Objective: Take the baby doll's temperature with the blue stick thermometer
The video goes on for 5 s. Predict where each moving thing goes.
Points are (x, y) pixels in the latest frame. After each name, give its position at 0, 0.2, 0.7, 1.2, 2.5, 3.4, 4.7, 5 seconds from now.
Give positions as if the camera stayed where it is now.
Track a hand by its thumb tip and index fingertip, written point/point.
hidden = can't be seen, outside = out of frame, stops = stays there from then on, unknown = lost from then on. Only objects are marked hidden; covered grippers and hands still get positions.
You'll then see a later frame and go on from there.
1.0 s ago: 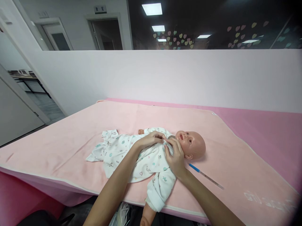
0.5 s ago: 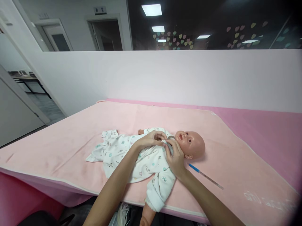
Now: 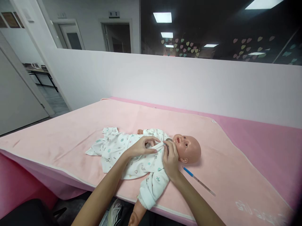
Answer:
left hand: (158, 152)/(160, 143) (154, 151)/(155, 140) (154, 152)/(153, 135) (153, 152)/(152, 132) (139, 147)/(141, 146) (142, 152)/(142, 152) (138, 158)/(140, 151) (128, 146)/(128, 144)
right hand: (167, 146)/(162, 142) (167, 147)/(163, 142) (155, 148)/(153, 149) (155, 149)/(152, 150) (160, 147)/(159, 141) (145, 151)/(144, 153) (146, 150)/(144, 152) (147, 149)/(147, 150)

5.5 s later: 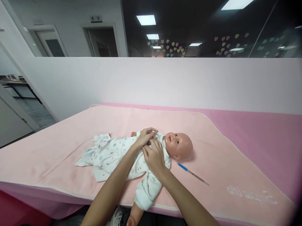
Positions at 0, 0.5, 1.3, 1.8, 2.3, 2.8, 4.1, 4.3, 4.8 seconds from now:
blue stick thermometer: (193, 174) (193, 174) (202, 178) (198, 169) (221, 167) (252, 165) (228, 192) (254, 184) (208, 183)
left hand: (158, 132)/(158, 132) (163, 144)/(164, 143) stops
right hand: (144, 146)/(144, 148) (195, 180)/(199, 173) (206, 174)/(211, 176) (194, 157)/(206, 178) (229, 149)/(239, 170) (220, 149)/(231, 171) (211, 155)/(221, 177) (215, 154)/(226, 179) (208, 153)/(215, 175)

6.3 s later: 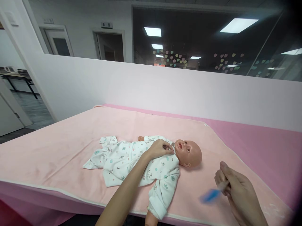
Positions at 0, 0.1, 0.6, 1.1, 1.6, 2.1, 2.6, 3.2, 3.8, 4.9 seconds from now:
blue stick thermometer: (218, 190) (259, 192) (212, 186) (208, 186) (244, 197) (203, 187) (197, 178) (206, 184) stops
left hand: (174, 152)/(173, 152) (174, 152)/(173, 152) (174, 152)/(173, 152) (174, 152)/(173, 152) (173, 153)/(173, 152) (172, 155)/(174, 154) (171, 154)/(172, 153) (171, 147)/(172, 147) (167, 146)/(167, 149) (169, 148)/(169, 149)
right hand: (221, 163)/(229, 187) (220, 163)/(229, 187) (216, 162)/(224, 185) (215, 160)/(221, 181) (217, 162)/(223, 184) (213, 178)/(212, 191) (204, 166)/(203, 164) (219, 174)/(218, 172) (167, 149)/(163, 141) (169, 151)/(165, 146)

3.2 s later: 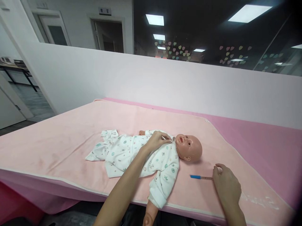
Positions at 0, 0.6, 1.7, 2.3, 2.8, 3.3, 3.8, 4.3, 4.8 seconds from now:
left hand: (172, 142)/(173, 141) (168, 141)/(168, 144) (170, 143)/(170, 144) (168, 145)/(168, 144) (170, 145)/(169, 144) (170, 142)/(170, 142) (169, 143)/(171, 142) (169, 142)/(170, 141) (168, 149)/(166, 148)
right hand: (218, 169)/(217, 167) (168, 143)/(164, 136) (170, 145)/(166, 141) (171, 148)/(165, 148) (172, 147)/(165, 146) (171, 147)/(164, 145) (172, 146)/(165, 145) (171, 147)/(165, 146) (175, 147)/(167, 146)

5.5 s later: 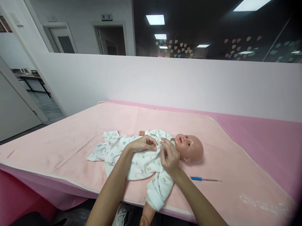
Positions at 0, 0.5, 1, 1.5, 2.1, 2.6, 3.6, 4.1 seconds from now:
left hand: (158, 150)/(158, 150) (158, 148)/(157, 148) (157, 147)/(158, 147) (156, 148)/(157, 148) (156, 147)/(158, 148) (156, 147)/(157, 148) (157, 152)/(156, 151) (149, 149)/(150, 149)
right hand: (164, 149)/(160, 143) (159, 150)/(156, 148) (158, 149)/(157, 145) (158, 149)/(158, 149) (158, 148)/(158, 150) (158, 149)/(156, 150) (159, 152)/(155, 152) (159, 152)/(155, 150)

